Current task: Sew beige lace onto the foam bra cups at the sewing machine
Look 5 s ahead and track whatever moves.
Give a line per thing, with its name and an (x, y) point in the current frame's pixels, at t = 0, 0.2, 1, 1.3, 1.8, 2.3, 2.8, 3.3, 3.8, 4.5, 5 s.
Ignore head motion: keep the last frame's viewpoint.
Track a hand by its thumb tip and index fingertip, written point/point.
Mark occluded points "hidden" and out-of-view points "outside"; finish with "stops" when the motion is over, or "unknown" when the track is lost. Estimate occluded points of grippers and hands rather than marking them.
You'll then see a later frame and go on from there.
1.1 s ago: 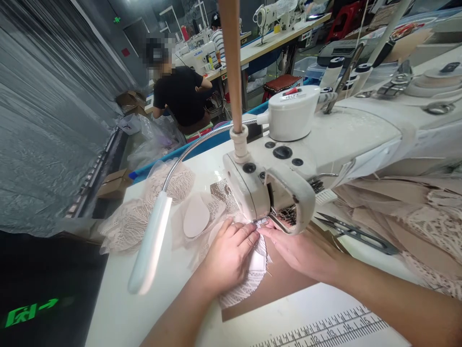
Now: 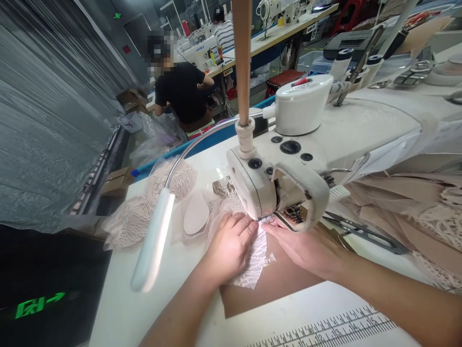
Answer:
foam bra cup with beige lace: (247, 253) (244, 249) (232, 233) (232, 229) (234, 229) (234, 229) (235, 228) (235, 227) (238, 230) (235, 225) (229, 219)
left hand: (248, 240)/(262, 227) (250, 238)/(255, 228) (255, 248)/(263, 237) (257, 248)/(262, 233) (261, 248)/(261, 231) (260, 252)/(266, 238) (260, 257)/(267, 252) (266, 272)/(273, 263) (257, 243)/(261, 233) (253, 241)/(262, 231) (250, 234)/(259, 227)

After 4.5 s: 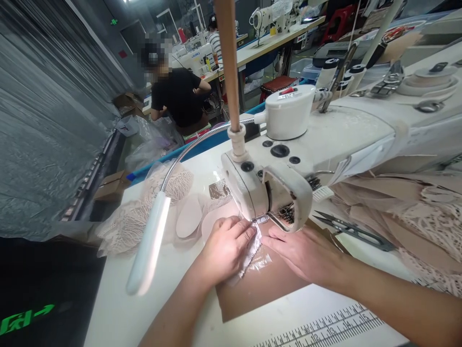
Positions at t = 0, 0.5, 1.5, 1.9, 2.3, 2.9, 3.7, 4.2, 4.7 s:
foam bra cup with beige lace: (231, 227) (225, 222) (255, 264) (260, 255) (254, 249) (243, 243) (214, 223) (216, 264) (251, 314)
black thread snips: (355, 230) (355, 230) (355, 230) (355, 230) (355, 230) (355, 230) (355, 230) (328, 221) (331, 225)
left hand: (249, 243)/(258, 232) (246, 236)/(255, 229) (255, 256)/(256, 242) (256, 258)/(262, 238) (249, 249)/(257, 234) (246, 241)/(256, 229) (243, 235)/(242, 219) (243, 278)/(255, 277) (237, 267)/(227, 231)
right hand: (287, 245)/(268, 246) (282, 232)/(256, 223) (281, 232)/(266, 233) (280, 243)/(268, 245) (280, 242)/(265, 241) (281, 247)/(264, 246) (274, 238)/(255, 229) (339, 234)/(320, 231) (349, 229)/(341, 231)

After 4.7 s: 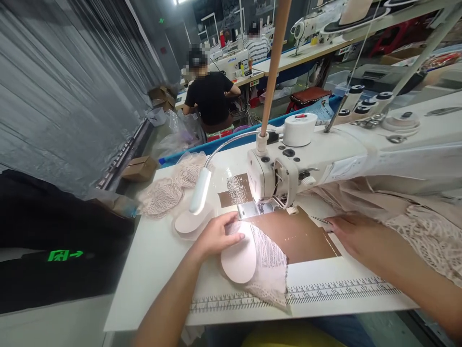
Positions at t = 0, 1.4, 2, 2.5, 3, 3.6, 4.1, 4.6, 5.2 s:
foam bra cup with beige lace: (249, 262) (258, 275) (265, 267) (268, 266) (271, 261) (314, 290) stops
foam bra cup with beige lace: (191, 221) (191, 221) (191, 221) (191, 221) (210, 238) (231, 263) (239, 270) (242, 270) (243, 273)
black thread snips: (326, 223) (262, 232) (275, 233) (284, 237) (274, 265) (256, 232) (259, 227) (254, 231) (253, 233)
left hand: (243, 236)/(239, 213) (254, 248)/(257, 240) (236, 257)/(236, 249) (223, 237)/(225, 241) (218, 214)/(216, 212) (234, 229)/(236, 228) (249, 238)/(245, 240) (250, 238)/(248, 244) (251, 239)/(252, 242)
right hand: (340, 228)/(334, 230) (256, 236)/(252, 233) (268, 240)/(270, 244) (278, 244)/(279, 249) (290, 263)/(282, 267) (247, 237)/(257, 242) (251, 228)/(246, 227) (253, 232)/(251, 234) (247, 236)/(243, 225)

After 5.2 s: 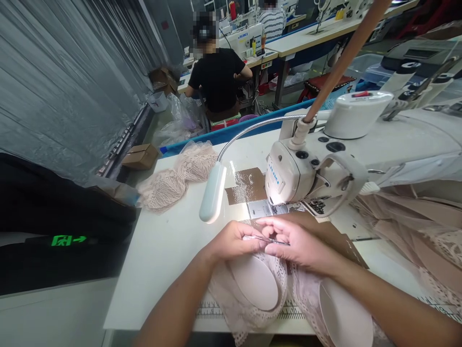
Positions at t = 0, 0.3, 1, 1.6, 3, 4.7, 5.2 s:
foam bra cup with beige lace: (341, 308) (341, 308) (341, 308) (341, 308) (283, 289) hidden hidden
foam bra cup with beige lace: (254, 280) (248, 274) (252, 272) (252, 272) (230, 266) hidden (311, 304)
black thread snips: (270, 241) (280, 249) (275, 233) (273, 237) (286, 253) outside outside
left hand: (266, 246)/(266, 247) (237, 248)/(238, 238) (262, 244)/(256, 239) (262, 242)/(262, 241) (215, 253)/(210, 251) (422, 259)/(398, 246) outside
right hand: (263, 242)/(256, 228) (266, 248)/(279, 259) (265, 235)/(256, 228) (266, 239)/(261, 237) (272, 255)/(263, 245) outside/(450, 303) outside/(427, 291)

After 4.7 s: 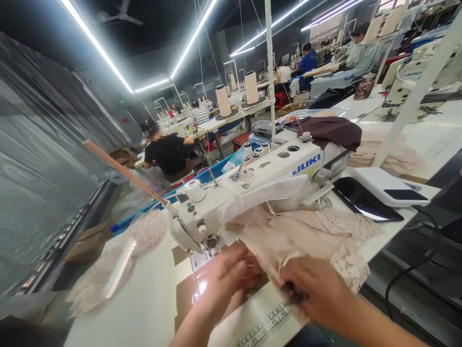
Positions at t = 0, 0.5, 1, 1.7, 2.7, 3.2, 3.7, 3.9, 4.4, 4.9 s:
foam bra cup with beige lace: hidden outside (171, 327) (183, 317) outside stops
black thread snips: (290, 291) (296, 281) (202, 316) (169, 335) (261, 262) stops
left hand: (246, 261)/(256, 255) outside outside/(162, 339) outside/(167, 344) outside outside/(125, 341) outside outside outside/(189, 315) outside
right hand: (287, 282)/(280, 285) (282, 280)/(277, 282) (196, 324)/(193, 314) (168, 337)/outside (193, 346)/(197, 344) unknown

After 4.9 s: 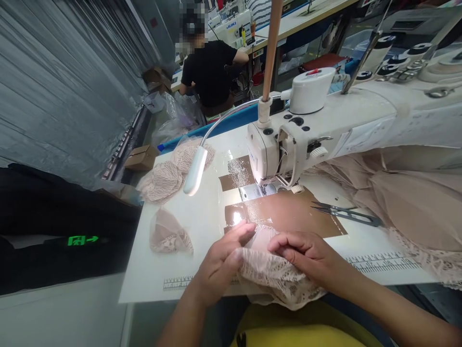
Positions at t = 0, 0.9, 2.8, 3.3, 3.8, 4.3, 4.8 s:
foam bra cup with beige lace: (276, 272) (267, 270) (257, 245) (273, 286) (265, 285) (266, 280) (267, 278)
left hand: (246, 255)/(255, 273) (239, 237)/(234, 261) (273, 273)/(267, 266) (242, 290)/(249, 291) (259, 293)/(257, 270) (255, 276)/(252, 261) (250, 255)/(254, 261)
right hand: (276, 248)/(267, 255) (271, 269)/(262, 239) (282, 232)/(277, 239) (278, 273)/(283, 273) (259, 273)/(267, 282) (259, 258)/(267, 268) (261, 253)/(258, 246)

